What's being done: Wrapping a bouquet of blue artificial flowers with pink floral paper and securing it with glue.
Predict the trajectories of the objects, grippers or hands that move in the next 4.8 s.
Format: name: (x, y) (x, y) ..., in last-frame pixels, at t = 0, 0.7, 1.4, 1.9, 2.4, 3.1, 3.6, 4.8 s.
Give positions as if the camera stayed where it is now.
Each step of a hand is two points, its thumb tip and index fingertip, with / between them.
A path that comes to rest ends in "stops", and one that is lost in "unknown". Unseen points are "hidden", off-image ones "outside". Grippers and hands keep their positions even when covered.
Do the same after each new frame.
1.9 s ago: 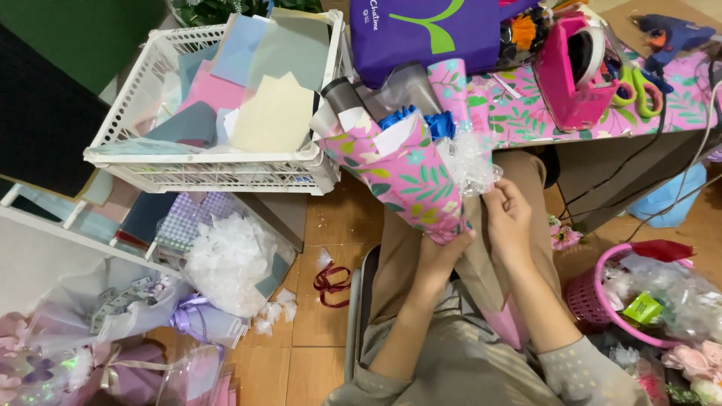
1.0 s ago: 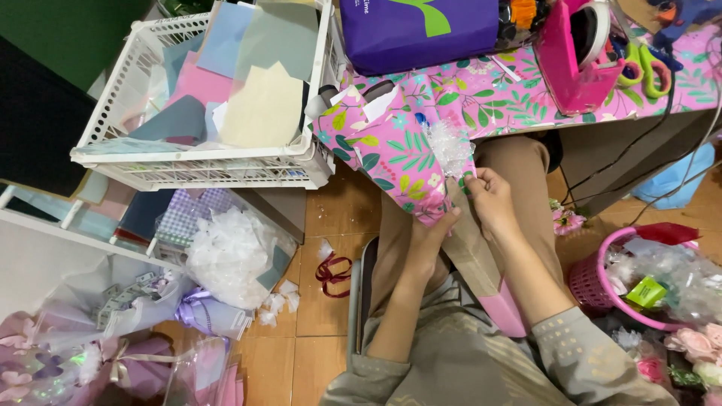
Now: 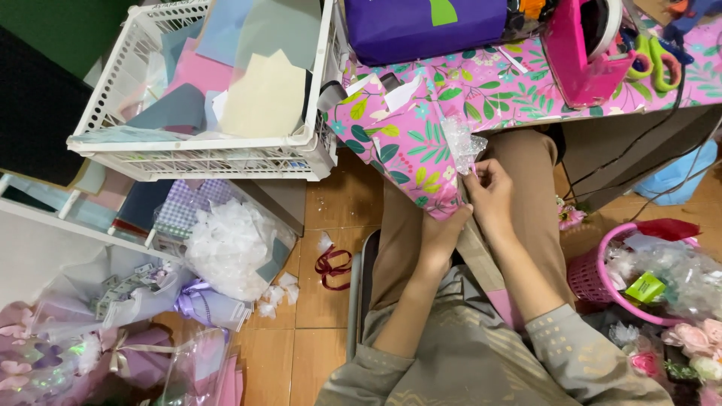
blue flower bouquet in pink floral paper: (422, 164) (421, 163) (422, 164) (429, 159) (578, 121) (608, 143) (560, 143) (545, 130)
left hand: (474, 205)/(461, 205) (475, 211)/(461, 201) (477, 214)/(462, 201) (483, 223)/(466, 201) (539, 213)/(492, 158) (505, 201)/(499, 190) (493, 206)/(487, 180) (476, 206)/(459, 201)
right hand: (466, 174)/(470, 171) (468, 173)/(471, 166) (475, 194)/(462, 180) (477, 231)/(476, 184) (494, 214)/(518, 181) (549, 219)/(565, 223) (545, 224)/(522, 204) (521, 216)/(502, 207)

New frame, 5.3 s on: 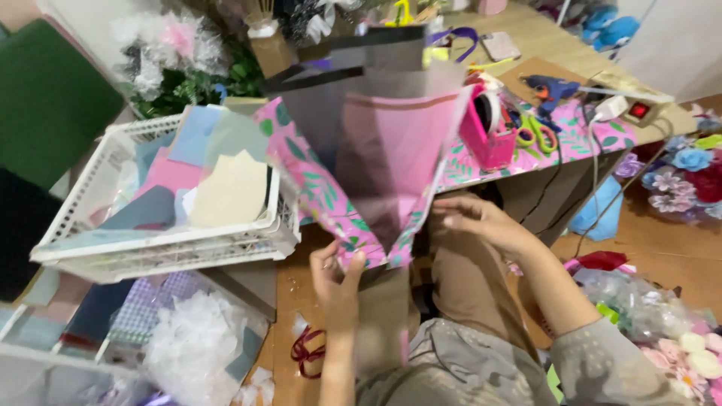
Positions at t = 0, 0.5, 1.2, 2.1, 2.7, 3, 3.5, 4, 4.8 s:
blue flower bouquet in pink floral paper: (375, 192) (365, 182) (388, 196) (394, 204) (406, 197) (407, 198) (422, 204) (414, 208) (419, 200)
piece of clear tape: hidden hidden (510, 150) (457, 206) (407, 260) (402, 261) (413, 264) (409, 266) hidden
left hand: (360, 257)/(338, 247) (356, 249)/(335, 243) (383, 251)/(363, 244) (383, 264)/(361, 254) (404, 264)/(373, 254) (398, 267)/(376, 254) (406, 277)/(379, 257) (403, 279)/(376, 262) (405, 275)/(398, 265)
right hand: (449, 223)/(437, 203) (497, 134)/(501, 143) (510, 153)/(515, 160) (540, 167)/(546, 162) (407, 269)/(415, 265) (401, 267)/(424, 271) (402, 270)/(439, 271) (417, 264)/(446, 271) (415, 271)/(450, 239)

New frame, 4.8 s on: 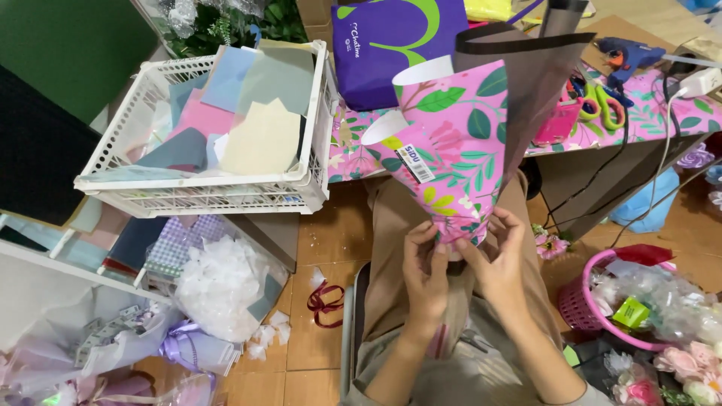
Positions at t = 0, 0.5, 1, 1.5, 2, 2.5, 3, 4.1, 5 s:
blue flower bouquet in pink floral paper: (468, 164) (456, 165) (454, 170) (417, 170) (417, 174) (427, 168) (414, 164) stops
piece of clear tape: hidden hidden hidden hidden hidden hidden hidden (560, 95) (551, 126)
left hand: (443, 242)/(435, 230) (446, 229)/(441, 233) (451, 232)/(429, 220) (457, 222)/(429, 209) (440, 225)/(389, 204) (439, 215)/(396, 203) (420, 218)/(381, 197) (453, 224)/(440, 192) (450, 225)/(439, 194)
right hand: (453, 240)/(495, 210) (471, 230)/(479, 199) (470, 239)/(467, 198) (458, 238)/(462, 205) (459, 230)/(468, 200) (452, 214)/(457, 200) (431, 197)/(436, 190) (570, 93)/(577, 96) (563, 144)/(564, 140)

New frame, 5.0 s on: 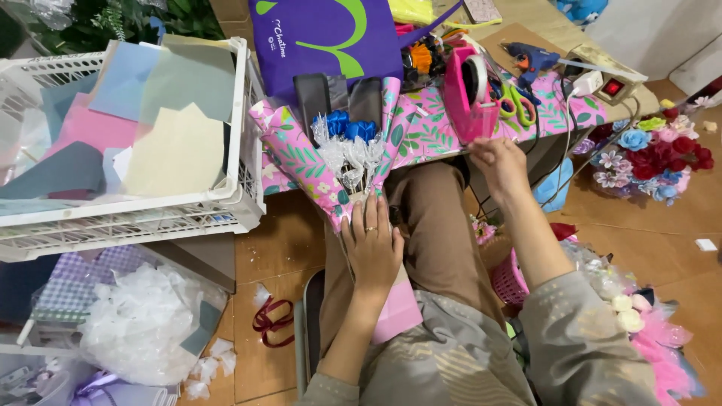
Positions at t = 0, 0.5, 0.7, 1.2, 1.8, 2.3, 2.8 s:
piece of clear tape: (475, 126) (487, 121) (488, 120) (450, 183) (373, 193) (365, 191) (381, 193)
right hand: (486, 142)/(487, 139) (490, 128)/(497, 130) (492, 130)/(496, 130) (465, 179)/(465, 180) (377, 195)/(374, 189) (371, 195)/(374, 193) (394, 191)/(388, 177)

